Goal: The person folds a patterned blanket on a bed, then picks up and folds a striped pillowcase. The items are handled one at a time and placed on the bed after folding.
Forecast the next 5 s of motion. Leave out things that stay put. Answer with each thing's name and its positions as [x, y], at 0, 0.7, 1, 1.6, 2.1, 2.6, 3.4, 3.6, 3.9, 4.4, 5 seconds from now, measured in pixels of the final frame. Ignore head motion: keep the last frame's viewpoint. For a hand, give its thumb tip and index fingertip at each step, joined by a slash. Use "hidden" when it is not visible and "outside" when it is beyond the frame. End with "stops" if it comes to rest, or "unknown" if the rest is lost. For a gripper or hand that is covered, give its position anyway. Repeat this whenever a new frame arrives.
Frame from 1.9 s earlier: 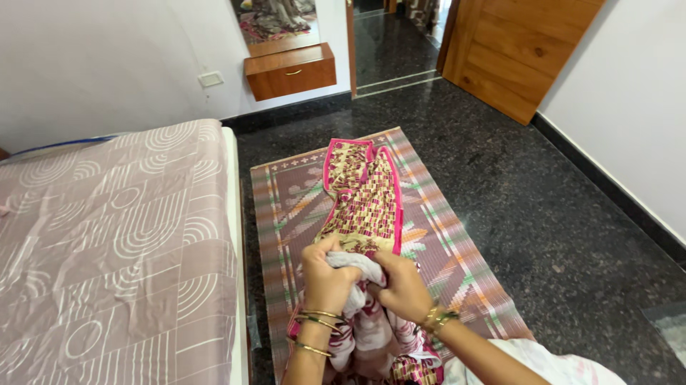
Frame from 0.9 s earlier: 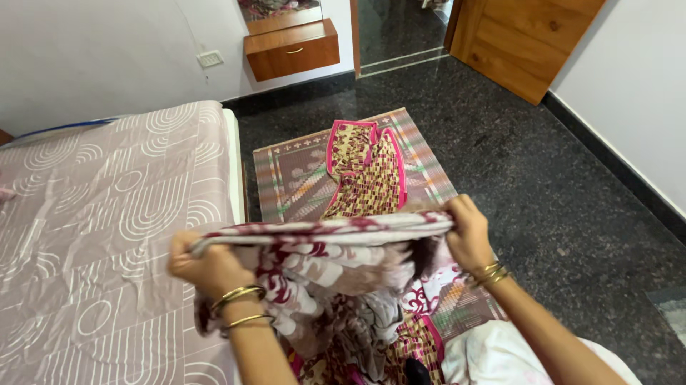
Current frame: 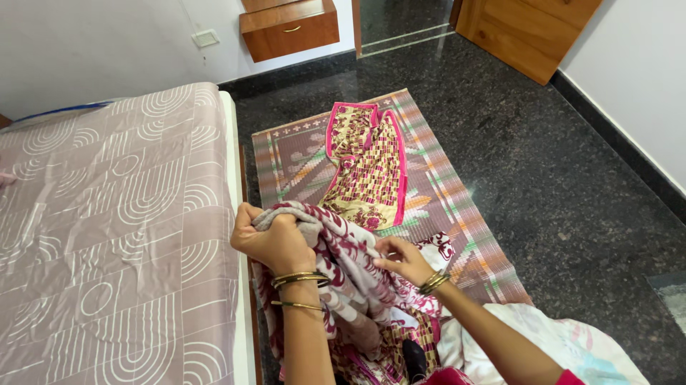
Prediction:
white and maroon floral blanket: [345, 278] [340, 275] [336, 286] [322, 291] [314, 298] [355, 299] [351, 280] [352, 273] [345, 281] [321, 294] [323, 287]
left hand: [283, 217]/[264, 231] [287, 226]/[270, 240] [268, 241]/[248, 254] [208, 265]/[183, 286] [202, 268]/[181, 280] [334, 270]/[332, 236] [309, 241]/[281, 252] [300, 241]/[270, 255] [301, 243]/[271, 256] [250, 266]/[220, 284] [234, 276]/[205, 294]
right hand: [377, 262]/[379, 251] [358, 296]/[366, 286] [371, 270]/[371, 264] [441, 243]/[441, 244] [433, 281]/[430, 277] [343, 258]/[346, 256] [432, 239]/[428, 228] [442, 214]/[442, 210] [384, 276]/[384, 268] [401, 246]/[402, 246] [436, 225]/[438, 213]

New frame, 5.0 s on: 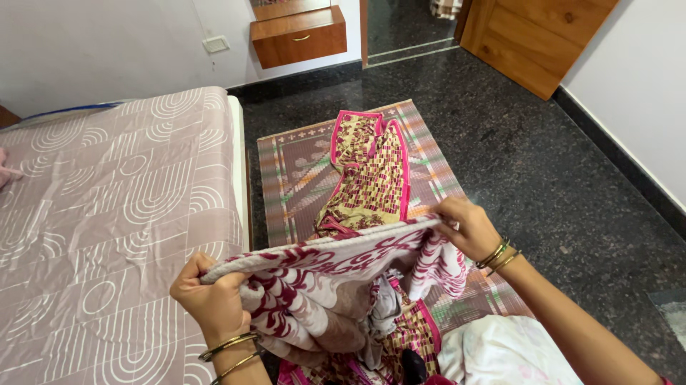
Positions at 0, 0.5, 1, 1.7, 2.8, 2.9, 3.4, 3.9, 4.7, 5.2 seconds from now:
white and maroon floral blanket: [327, 283] [347, 275] [375, 297] [341, 296] [339, 300] [341, 300] [345, 297] [342, 289] [371, 307] [365, 301]
left hand: [242, 269]/[215, 284] [281, 249]/[248, 214] [339, 260]/[324, 254] [300, 266]/[278, 261] [277, 273]/[255, 268] [276, 272]/[254, 267] [276, 271]/[255, 269] [281, 271]/[260, 270] [352, 267]/[356, 250] [316, 266]/[314, 264]
right hand: [439, 227]/[440, 216] [397, 225]/[396, 228] [369, 255]/[360, 256] [367, 294]/[371, 276] [420, 347]/[416, 339] [421, 341]/[421, 334] [434, 277]/[447, 277] [422, 252]/[421, 242] [357, 265]/[353, 259] [410, 289]/[410, 271]

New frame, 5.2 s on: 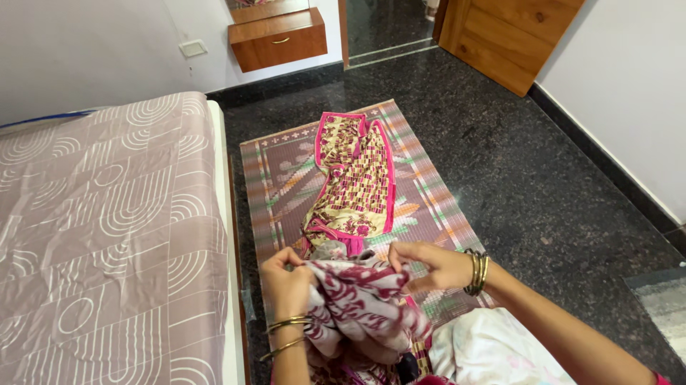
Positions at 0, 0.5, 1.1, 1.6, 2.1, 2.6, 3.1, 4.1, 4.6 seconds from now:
white and maroon floral blanket: [359, 305] [357, 300] [354, 299] [344, 298] [355, 306] [349, 304] [344, 306] [329, 303] [334, 304]
left hand: [307, 273]/[305, 271] [293, 276]/[284, 277] [287, 276]/[279, 276] [296, 275]/[286, 276] [289, 285]/[278, 284] [290, 285]/[275, 284] [288, 285]/[272, 284] [281, 280]/[270, 283] [280, 281]/[268, 284]
right hand: [403, 290]/[402, 272] [399, 275]/[377, 254] [414, 247]/[406, 251] [373, 307]/[373, 293] [447, 299]/[445, 283] [438, 293]/[422, 284] [423, 315]/[414, 298] [374, 321]/[356, 309] [386, 311]/[386, 306]

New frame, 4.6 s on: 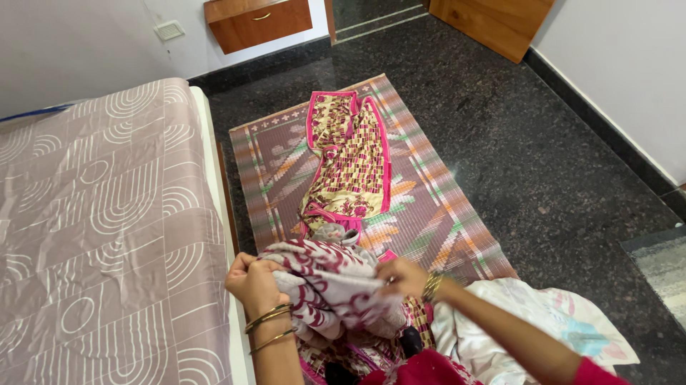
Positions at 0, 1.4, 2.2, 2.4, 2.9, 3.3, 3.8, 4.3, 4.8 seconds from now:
white and maroon floral blanket: [327, 287] [366, 275] [364, 267] [370, 269] [349, 284] [321, 318] [323, 222] [356, 242] [368, 236]
left hand: [271, 267]/[258, 271] [324, 249]/[299, 260] [370, 267]/[374, 273] [381, 278]/[382, 282] [356, 329]/[361, 320] [239, 355]/[247, 337] [162, 223]/[160, 213] [340, 224]/[341, 215] [341, 221]/[343, 211]
right hand: [381, 290]/[380, 285] [388, 261]/[395, 257] [381, 284]/[381, 275] [376, 318]/[370, 308] [375, 305]/[349, 280] [334, 289]/[333, 277] [407, 211]/[415, 190] [363, 257]/[365, 244] [375, 241]/[391, 231]

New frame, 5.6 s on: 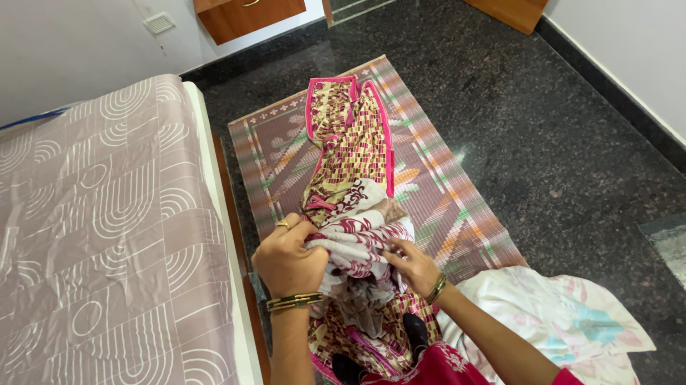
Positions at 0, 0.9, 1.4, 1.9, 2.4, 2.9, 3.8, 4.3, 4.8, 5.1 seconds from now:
white and maroon floral blanket: [359, 251] [359, 248] [350, 250] [348, 248] [342, 262] [329, 268] [360, 280] [329, 241] [322, 240] [319, 248]
left hand: [313, 241]/[315, 227] [305, 232]/[304, 221] [294, 234]/[293, 220] [296, 226]/[297, 213] [264, 248]/[268, 238] [226, 242]/[232, 232] [361, 249]/[351, 214] [277, 201]/[260, 205] [244, 206]/[224, 216] [239, 208]/[219, 222]
right hand: [397, 257]/[384, 251] [385, 262]/[382, 252] [368, 249]/[373, 243] [366, 261]/[366, 251] [383, 246]/[386, 244] [390, 226]/[385, 230] [337, 225]/[340, 217] [373, 231]/[374, 223] [374, 217]/[375, 215] [359, 226]/[362, 222]

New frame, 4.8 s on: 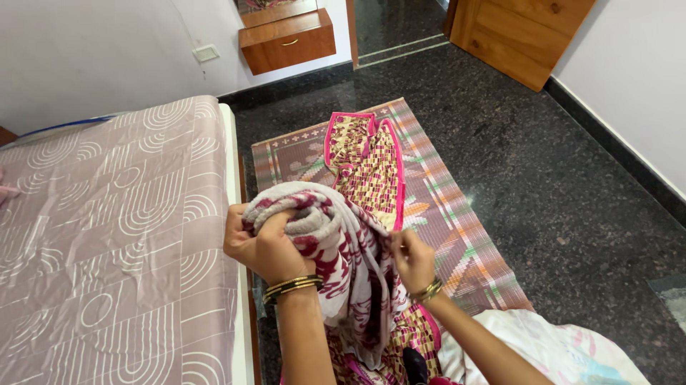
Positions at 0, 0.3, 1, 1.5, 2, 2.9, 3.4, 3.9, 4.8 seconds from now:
white and maroon floral blanket: [343, 251] [339, 259] [325, 260] [322, 267] [328, 267] [349, 302] [336, 277] [322, 259] [300, 312]
left hand: [287, 207]/[271, 213] [282, 209]/[266, 218] [277, 219]/[263, 227] [248, 239]/[240, 238] [196, 258]/[191, 244] [334, 254]/[331, 250] [297, 248]/[294, 245] [238, 237]/[234, 228] [199, 300]/[184, 289]
right hand: [389, 240]/[390, 238] [374, 248]/[377, 244] [349, 254]/[357, 244] [389, 230]/[389, 221] [403, 204]/[395, 207] [332, 261]/[340, 246] [355, 268]/[361, 249] [389, 260]/[392, 240] [420, 279]/[422, 270]

